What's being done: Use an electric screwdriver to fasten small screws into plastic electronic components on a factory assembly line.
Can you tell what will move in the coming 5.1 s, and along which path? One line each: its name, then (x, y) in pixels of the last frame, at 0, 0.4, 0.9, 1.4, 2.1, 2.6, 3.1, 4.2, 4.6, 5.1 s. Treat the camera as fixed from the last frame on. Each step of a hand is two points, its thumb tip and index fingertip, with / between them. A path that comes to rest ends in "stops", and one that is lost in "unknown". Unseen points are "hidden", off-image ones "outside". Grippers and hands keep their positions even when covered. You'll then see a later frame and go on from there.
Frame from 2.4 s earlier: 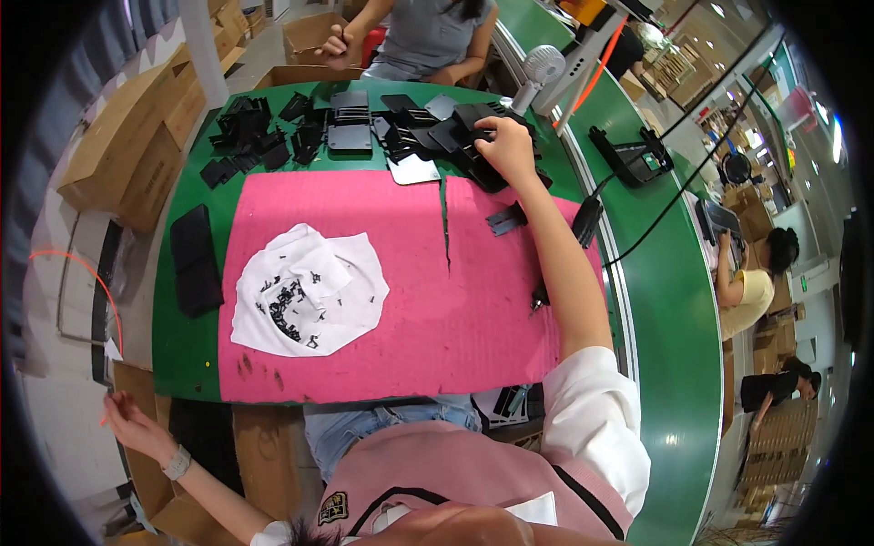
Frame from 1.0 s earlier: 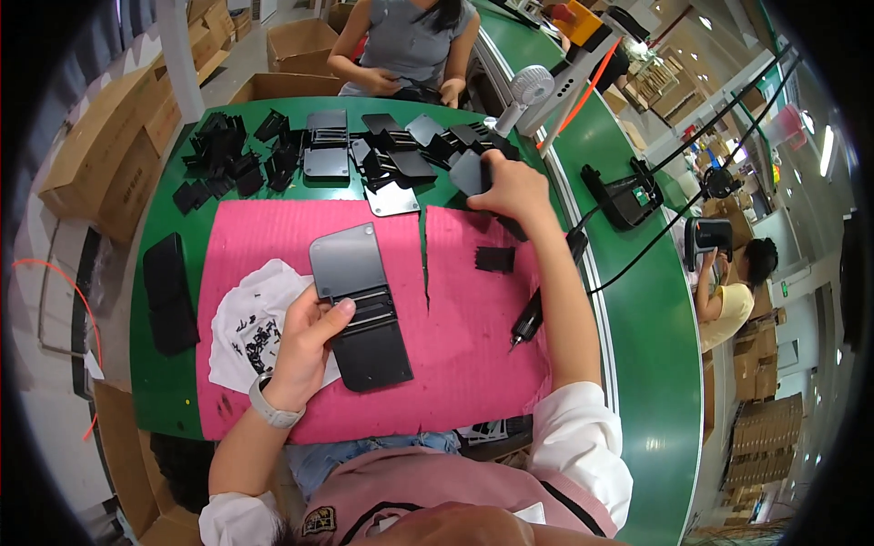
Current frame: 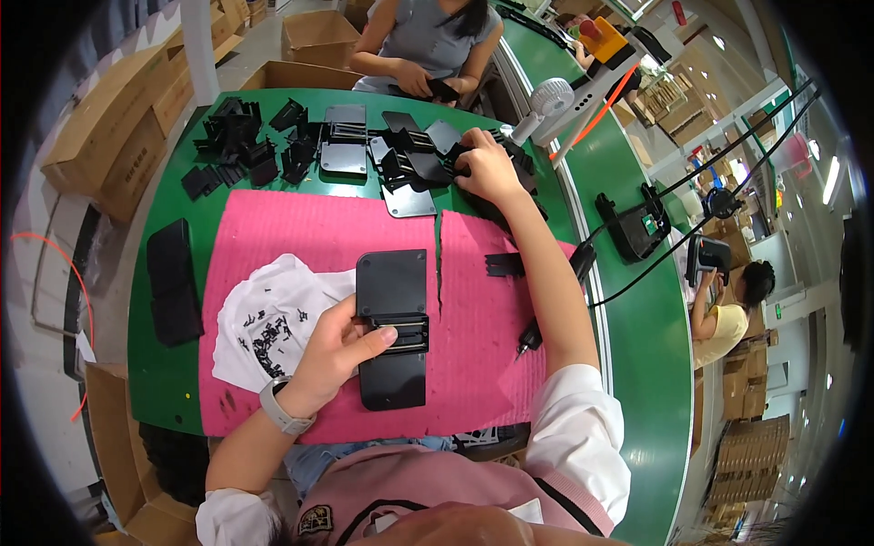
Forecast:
black electric screwdriver: (560, 293) (560, 293) (560, 293) (560, 293) (560, 293) (560, 293) (555, 291) (551, 284) (537, 275) (510, 299)
black hinged plastic stand: (392, 329) (392, 330) (365, 303) (383, 310) (397, 327) (410, 336) stops
small black plastic cover: hidden hidden (459, 195) (393, 301) (402, 325) (410, 335) (410, 335) (410, 335) (410, 335) hidden
small black screw: hidden hidden hidden hidden hidden hidden hidden (410, 325) (424, 339) hidden
left hand: (392, 332)/(399, 300) (392, 330)/(398, 302) (355, 285)/(367, 277) (373, 296)/(381, 285) (351, 326)/(341, 311) (279, 335)/(271, 324) (271, 318)/(261, 315) (405, 331)/(398, 321) (389, 341)/(377, 301) (396, 338)/(387, 311)
right hand: (464, 179)/(462, 170) (459, 179)/(452, 163) (435, 204)/(445, 191) (413, 314)/(413, 290) (426, 346)/(424, 320) (482, 313)/(479, 292) (547, 262)/(573, 258) (643, 289)/(583, 223) (599, 271)/(531, 221) (455, 351)/(443, 288)

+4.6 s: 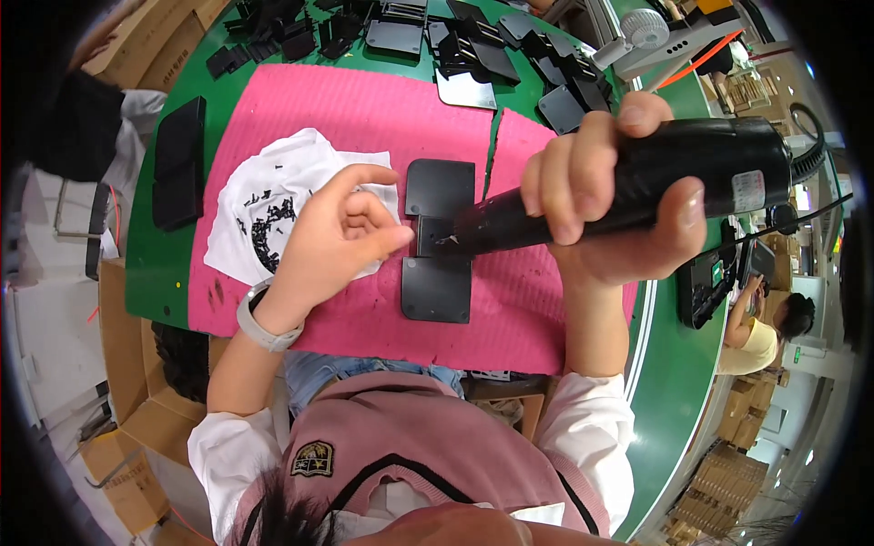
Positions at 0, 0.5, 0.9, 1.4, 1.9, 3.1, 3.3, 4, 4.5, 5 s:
black electric screwdriver: (628, 184) (565, 225) (504, 247) (539, 256) (659, 238) (649, 251) (650, 249) (625, 224) (628, 245) (634, 217)
black hinged plastic stand: (438, 240) (438, 242) (436, 242) (434, 240) (438, 252) (439, 241) (441, 242) (439, 243) (446, 241) (112, 282)
small black screw: hidden hidden hidden hidden (426, 239) (492, 258) (495, 256) hidden hidden hidden
left hand: (410, 243)/(404, 193) (422, 242)/(417, 210) (422, 241)/(417, 215) (421, 241)/(414, 207) (415, 245)/(422, 228) (429, 263)/(421, 212) (425, 263)/(422, 215) (424, 263)/(423, 219) (433, 257)/(431, 214) (110, 301)/(98, 293)
right hand: (712, 208)/(632, 104) (490, 265)/(489, 170) (456, 276)/(458, 186) (457, 282)/(464, 199) (690, 242)/(629, 158) (646, 257)/(610, 181) (631, 251)/(601, 175) (542, 233)/(538, 205) (542, 248)/(551, 186) (615, 227)/(651, 206)

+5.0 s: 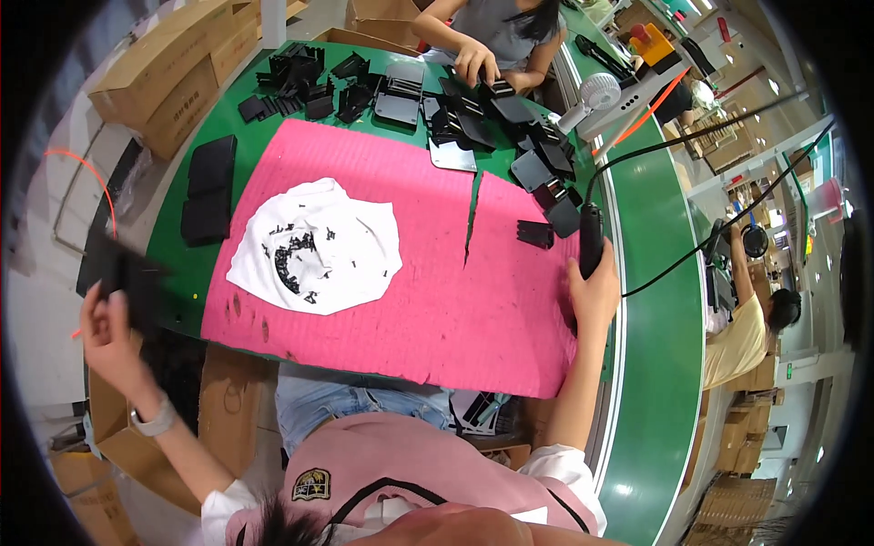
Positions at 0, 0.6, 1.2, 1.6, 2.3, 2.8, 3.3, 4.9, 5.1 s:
black electric screwdriver: (591, 246) (602, 275) (602, 275) (602, 275) (602, 275) (602, 275) (602, 275) (602, 275) (606, 267)
black hinged plastic stand: (466, 117) (452, 119) (373, 184) (240, 157) (192, 174) (300, 199) (365, 237) (428, 281) (428, 281)
small black plastic cover: hidden hidden hidden hidden (250, 119) (310, 191) (370, 237) (434, 279) (434, 279)
left hand: (120, 298)/(108, 288) (100, 306)/(96, 294) (349, 176)/(377, 182) (237, 175)/(236, 146) (182, 174)/(186, 158) (284, 186)/(304, 173) (352, 224)/(372, 211) (298, 236)/(292, 233) (291, 221)/(283, 221)
right hand: (577, 259)/(607, 237) (471, 140)/(468, 106) (422, 225)/(418, 209) (306, 183)/(305, 167) (258, 122)/(261, 110) (331, 209)/(317, 185) (389, 262)/(385, 238) (471, 288)/(473, 261) (591, 255)/(615, 245)

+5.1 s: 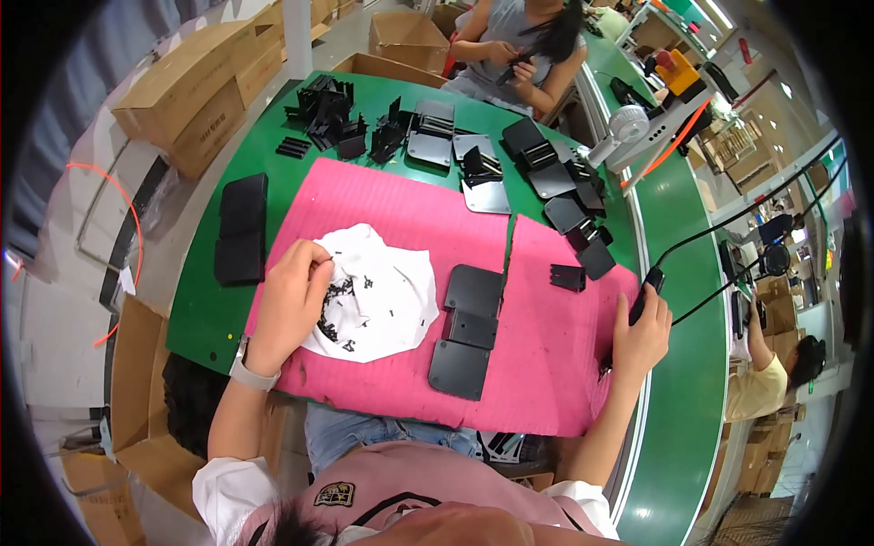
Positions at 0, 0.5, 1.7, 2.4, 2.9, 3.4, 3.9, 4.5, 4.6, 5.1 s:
black electric screwdriver: (636, 311) (627, 306) (644, 268) (618, 280) (601, 277) (602, 290) (601, 297) (601, 299) (613, 299) (660, 276)
small black screw: hidden hidden (486, 299) (507, 320) hidden hidden hidden hidden hidden hidden
left hand: (330, 267)/(323, 266) (320, 254)/(316, 256) (475, 297)/(479, 314) (475, 306)/(475, 298) (455, 316)/(438, 301) (453, 315)/(442, 302) (453, 314)/(440, 302) (456, 306)/(440, 290) (444, 277)/(436, 269) (440, 263)/(452, 275)
right hand: (623, 299)/(647, 289) (621, 291)/(633, 288) (697, 273)/(655, 213) (687, 268)/(640, 219) (558, 298)/(540, 248) (552, 345)/(547, 294) (549, 367)/(541, 321) (595, 353)/(569, 298) (616, 346)/(591, 290) (641, 292)/(605, 234)

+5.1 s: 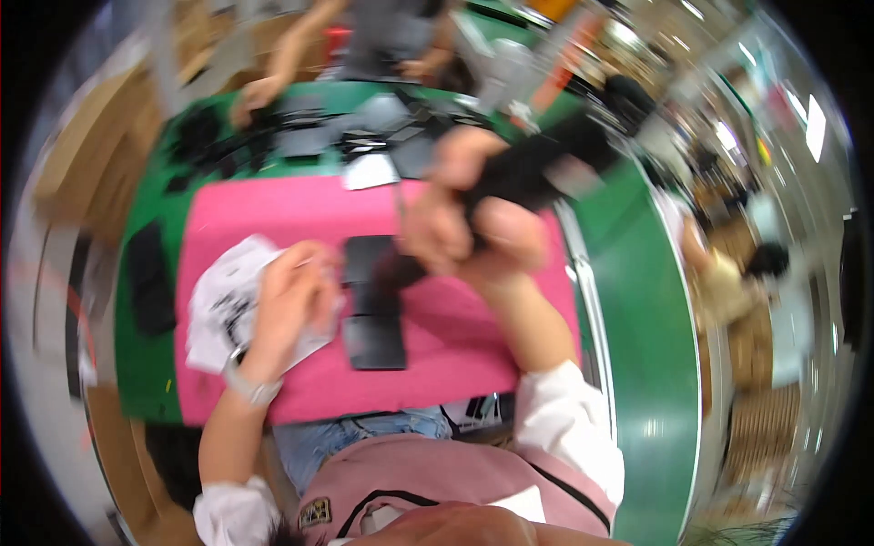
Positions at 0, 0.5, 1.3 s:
left hand: (322, 257)/(339, 265) (329, 278)/(324, 287) (335, 286)/(319, 293)
right hand: (503, 219)/(446, 170) (472, 174)/(451, 158) (479, 185)/(446, 176)

